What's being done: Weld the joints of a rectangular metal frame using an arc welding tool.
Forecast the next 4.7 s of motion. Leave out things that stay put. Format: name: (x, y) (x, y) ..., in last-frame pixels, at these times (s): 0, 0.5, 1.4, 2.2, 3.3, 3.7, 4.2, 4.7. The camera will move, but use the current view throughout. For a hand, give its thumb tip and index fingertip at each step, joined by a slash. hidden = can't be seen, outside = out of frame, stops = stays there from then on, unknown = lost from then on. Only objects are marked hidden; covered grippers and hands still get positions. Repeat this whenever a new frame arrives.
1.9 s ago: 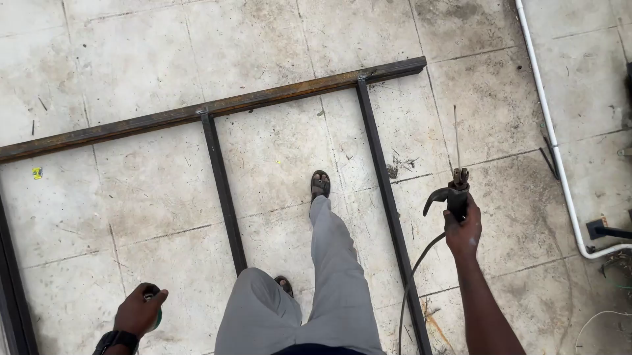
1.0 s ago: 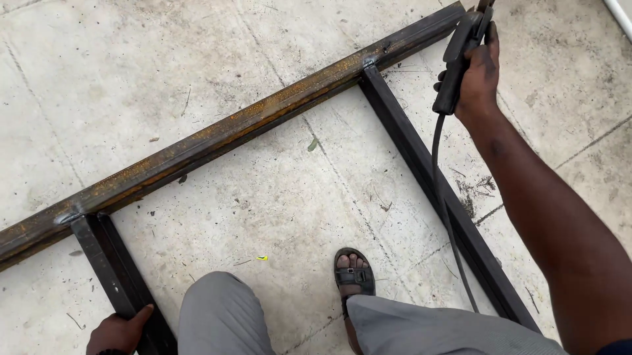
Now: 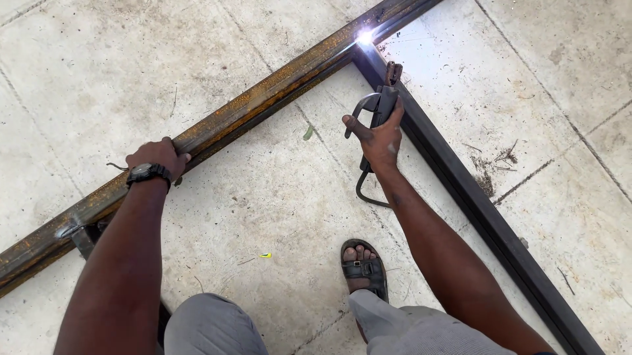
black welding electrode holder: (383, 106) (384, 106) (389, 120) (387, 122) (385, 118) (384, 119) (390, 118) (387, 114)
right hand: (342, 118)/(397, 97) (343, 120)/(398, 95) (384, 112)/(390, 112) (387, 112)/(385, 115) (371, 113)/(384, 111) (371, 114)/(383, 113) (375, 113)/(388, 111) (366, 113)/(388, 105)

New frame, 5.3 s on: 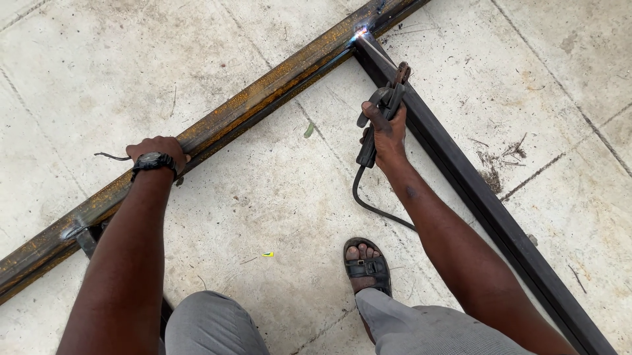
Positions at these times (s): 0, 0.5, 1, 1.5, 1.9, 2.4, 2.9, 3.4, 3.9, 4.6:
black welding electrode holder: (387, 106) (387, 106) (385, 103) (385, 100) (386, 99) (391, 96) outside (130, 113) (168, 171) (175, 166)
green-rimmed welding goggles: hidden hidden hidden hidden hidden hidden hidden (233, 197) (231, 184) (239, 176)
left hand: (186, 161)/(171, 157) (187, 161)/(171, 158) (188, 160)/(170, 158) (188, 160)/(171, 158) (191, 161)/(173, 158) (190, 161)/(173, 159) (214, 146)/(196, 134) (190, 170)/(210, 159) (173, 177)/(201, 170) (183, 168)/(212, 162)
right hand: (365, 106)/(388, 99) (364, 106)/(388, 98) (355, 107)/(392, 93) (354, 106)/(391, 91) (355, 105)/(393, 89) (362, 100)/(393, 85) (331, 37)/outside (192, 147)/(108, 90) (189, 171)/(144, 159) (191, 167)/(150, 158)

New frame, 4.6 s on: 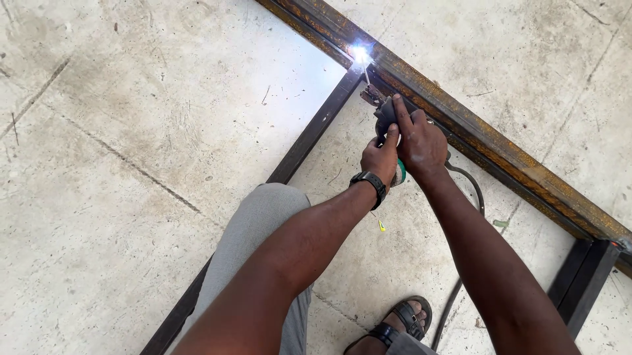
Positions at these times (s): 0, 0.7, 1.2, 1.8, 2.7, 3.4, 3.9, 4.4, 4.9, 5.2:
left hand: (395, 125)/(389, 138) (396, 126)/(389, 141) (393, 125)/(391, 140) (389, 125)/(399, 147) stops

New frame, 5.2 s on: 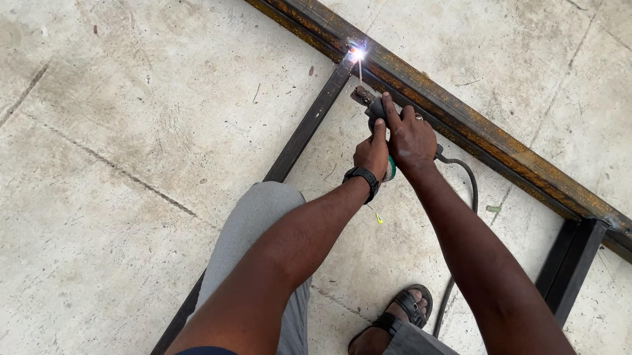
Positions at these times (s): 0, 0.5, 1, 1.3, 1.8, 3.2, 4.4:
left hand: (382, 120)/(386, 139) (381, 121)/(386, 141) (380, 120)/(385, 139) (380, 120)/(386, 141) (386, 119)/(381, 135) (386, 127)/(380, 151) (384, 126)/(379, 149)
right hand: (382, 127)/(388, 93) (383, 129)/(385, 95) (381, 127)/(386, 93) (381, 128)/(388, 92) (382, 124)/(395, 87) (370, 135)/(389, 94) (369, 133)/(387, 93)

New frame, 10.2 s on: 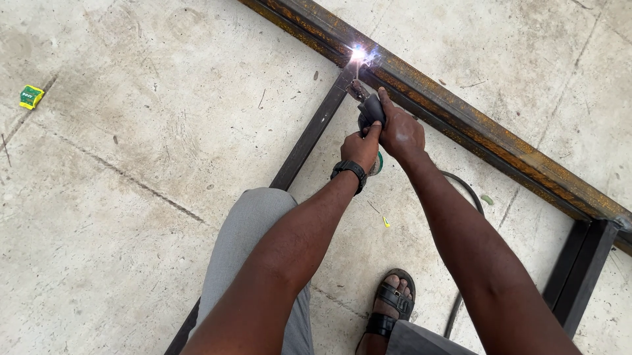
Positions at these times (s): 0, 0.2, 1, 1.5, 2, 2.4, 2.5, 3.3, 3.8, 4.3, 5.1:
black welding electrode holder: (371, 107) (372, 107) (373, 109) (394, 103) (515, 103) (579, 105) (546, 107) (365, 156) (357, 148) (359, 140) (356, 139)
green-rimmed welding goggles: (377, 164) (378, 164) (379, 165) (391, 163) (382, 127) (371, 116) (361, 116) (221, 131) (257, 185) stops
left hand: (380, 124)/(373, 142) (379, 125)/(376, 143) (382, 126)/(375, 138) (396, 122)/(390, 131) (382, 91)/(385, 94) (362, 80)/(367, 87) (353, 81)/(357, 87) (206, 86)/(217, 93) (278, 168)/(267, 165) stops
right hand: (365, 129)/(383, 88) (365, 129)/(385, 89) (372, 128)/(384, 89) (390, 128)/(399, 94) (501, 113)/(514, 99) (583, 136)/(598, 104) (554, 141)/(559, 106) (369, 179)/(369, 158) (362, 169)/(366, 149) (362, 163)/(365, 146) (358, 162)/(361, 146)

